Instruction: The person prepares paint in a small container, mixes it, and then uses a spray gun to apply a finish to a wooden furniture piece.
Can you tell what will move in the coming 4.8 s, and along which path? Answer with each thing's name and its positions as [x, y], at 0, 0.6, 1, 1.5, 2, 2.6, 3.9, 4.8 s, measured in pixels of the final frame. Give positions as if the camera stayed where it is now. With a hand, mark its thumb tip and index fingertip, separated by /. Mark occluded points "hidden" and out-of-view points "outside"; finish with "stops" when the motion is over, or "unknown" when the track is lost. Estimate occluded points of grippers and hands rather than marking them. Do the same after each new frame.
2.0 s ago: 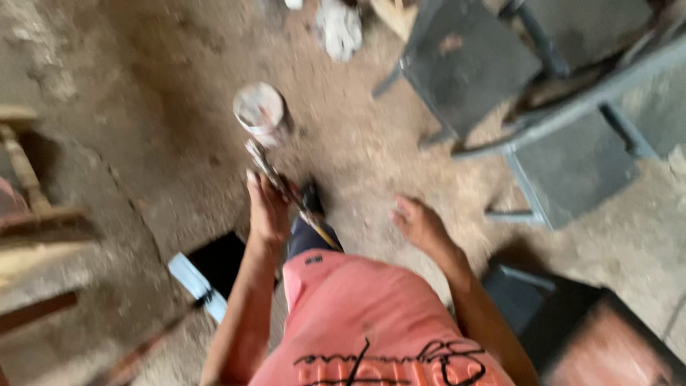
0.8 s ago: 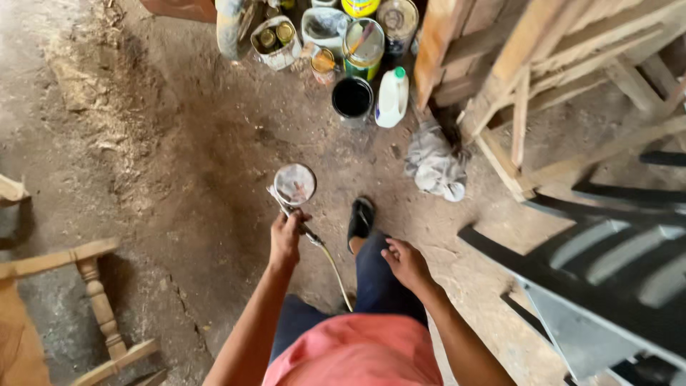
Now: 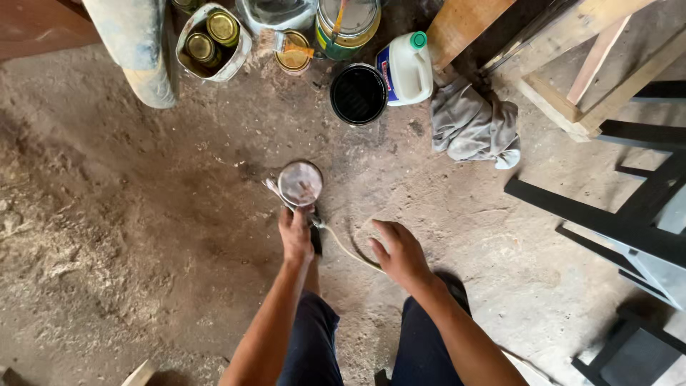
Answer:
spray gun with paint cup and hose: [296, 200] [324, 271] [292, 143] [298, 122] [307, 136] [307, 133] [320, 127] [324, 120]
round paint-stained cup lid: [300, 182] [332, 258] [289, 117] [296, 95] [312, 112] [311, 105] [327, 101] [331, 93]
white plastic jug with blue label: [405, 72] [405, 72] [405, 72] [402, 76] [404, 84] [402, 87] [408, 87] [407, 89]
green jug cap: [418, 40] [418, 40] [418, 40] [416, 38] [410, 53] [405, 56] [405, 65] [379, 153]
left hand: [301, 204]/[302, 198] [330, 281]/[336, 267] [295, 162]/[303, 167] [294, 143]/[303, 151] [302, 154]/[306, 164] [301, 147]/[306, 156] [312, 143]/[315, 153] [317, 135]/[321, 147]
right hand: [372, 241]/[375, 221] [398, 323]/[404, 311] [414, 194]/[421, 190] [403, 37]/[429, 32] [403, 56]/[413, 39] [399, 57]/[408, 47] [400, 71]/[411, 58] [396, 126]/[401, 128]

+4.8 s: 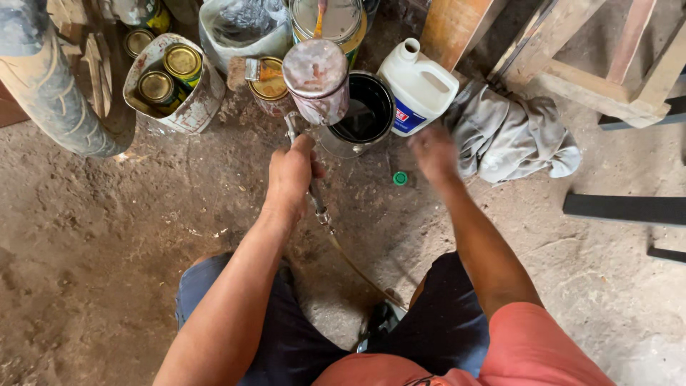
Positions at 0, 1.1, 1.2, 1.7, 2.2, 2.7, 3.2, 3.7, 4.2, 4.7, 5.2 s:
round paint-stained cup lid: [315, 68] [321, 66] [322, 67] [318, 65] [321, 65] [322, 63] [326, 62] [332, 63] [325, 64] [318, 66] [320, 61]
white plastic jug with blue label: [416, 89] [449, 140] [450, 141] [439, 138] [436, 138] [432, 136] [425, 137] [424, 141] [418, 130] [403, 63] [379, 62]
right hand: [411, 139]/[419, 141] [440, 99]/[435, 88] [436, 103]/[432, 94] [414, 106]/[415, 103] [417, 108]/[421, 107] [416, 107]/[418, 102] [417, 109]/[414, 105] [422, 112]/[415, 106] [446, 99]/[442, 89] [426, 51]/[445, 38] [390, 187]/[403, 168]

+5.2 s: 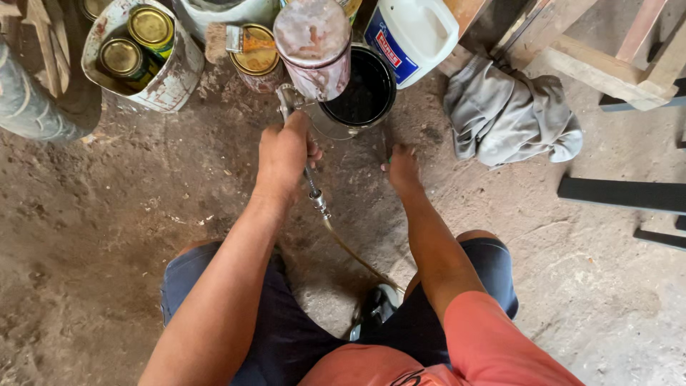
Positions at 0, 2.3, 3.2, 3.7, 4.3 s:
spray gun with paint cup and hose: [308, 90] [259, 109] [260, 100] [270, 96] [293, 90]
round paint-stained cup lid: [312, 31] [260, 51] [259, 43] [269, 41] [297, 36]
wooden stirring stick: hidden hidden hidden outside [379, 98]
left hand: [300, 118]/[308, 141] [251, 137]/[267, 162] [253, 131]/[266, 156] [262, 122]/[273, 147] [287, 117]/[293, 140]
right hand: [383, 168]/[398, 149] outside unknown

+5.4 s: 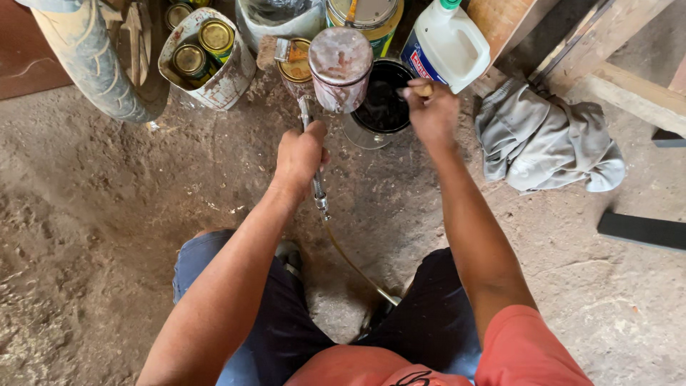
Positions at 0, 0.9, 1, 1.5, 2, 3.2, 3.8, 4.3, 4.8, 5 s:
spray gun with paint cup and hose: [328, 104] [336, 104] [337, 104] [340, 104] [336, 105] [343, 106] [344, 107] [353, 110] [374, 117] [384, 117]
round paint-stained cup lid: [341, 56] [350, 57] [351, 57] [354, 58] [351, 59] [358, 59] [358, 60] [370, 66] [411, 85] [425, 85]
wooden stirring stick: [415, 91] [421, 92] [416, 89] [415, 90] [414, 88] [414, 90] [423, 97] [424, 87] [328, 59] [328, 59]
left hand: [319, 126]/[323, 149] [325, 128]/[327, 149] [326, 128]/[329, 150] [329, 127]/[332, 148] [325, 126]/[329, 148] [330, 129]/[333, 151] [330, 129]/[331, 150] [337, 124]/[337, 153] [363, 135]/[350, 149] [372, 135]/[359, 148]
right hand: [408, 90]/[412, 86] [416, 91]/[421, 89] [409, 87]/[413, 80] [410, 86]/[413, 81] [407, 87]/[410, 81] [408, 88]/[411, 80] [418, 96]/[420, 94] [422, 94]/[460, 73] [390, 119]/[421, 49] [404, 119]/[428, 53]

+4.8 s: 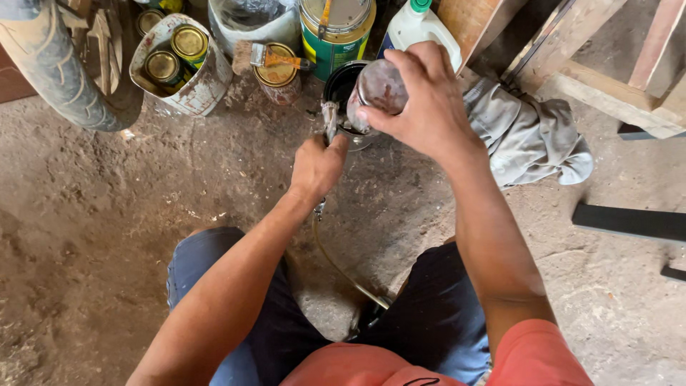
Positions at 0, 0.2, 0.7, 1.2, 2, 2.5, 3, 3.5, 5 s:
spray gun with paint cup and hose: [352, 119] [361, 119] [385, 123] [366, 108] [274, 126] [272, 105] [290, 97] [305, 101] [304, 104]
round paint-stained cup lid: [384, 87] [398, 86] [492, 74] [400, 181] [398, 188] stops
wooden stirring stick: [303, 63] [303, 63] [303, 63] [303, 63] [386, 110] [376, 108] [356, 106] [366, 87] [367, 98]
left hand: [342, 136]/[330, 151] [350, 136]/[339, 150] [364, 141]/[353, 150] [336, 138]/[333, 137] [261, 158]/[236, 149] [247, 131]/[258, 136] [267, 108]/[281, 114] [284, 113]/[293, 116] [287, 117]/[288, 116]
right hand: [366, 120]/[392, 52] [379, 120]/[398, 56] [454, 111]/[489, 52] [385, 182]/[418, 173] [370, 105]/[375, 106] [369, 106]/[372, 103] [380, 102]/[382, 100] [396, 90]/[397, 84] [398, 98]/[397, 94]

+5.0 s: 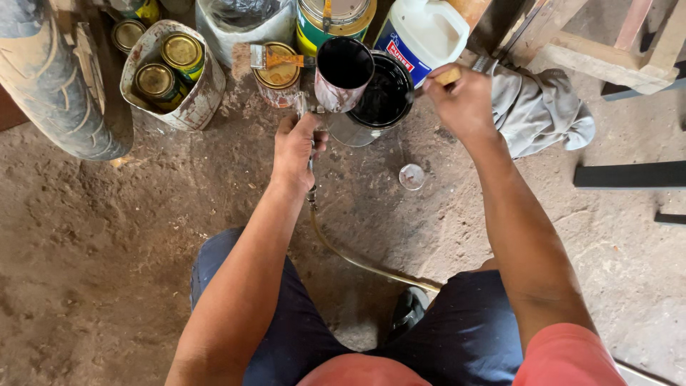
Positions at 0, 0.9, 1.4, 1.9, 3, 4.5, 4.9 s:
spray gun with paint cup and hose: [329, 102] [326, 95] [309, 90] [300, 87] [332, 91] [320, 94] [316, 103]
wooden stirring stick: [431, 84] [478, 70] outside hidden hidden hidden hidden
grey cloth rag: [536, 110] [536, 110] [536, 110] [536, 110] [518, 120] [510, 120] [515, 126]
left hand: [315, 118]/[312, 118] [313, 113]/[310, 113] [299, 110]/[296, 109] [292, 110]/[290, 112] [319, 108]/[316, 109] [308, 110]/[308, 111] [302, 121]/[301, 121]
right hand: [427, 83]/[425, 80] [494, 63]/[492, 63] outside unknown

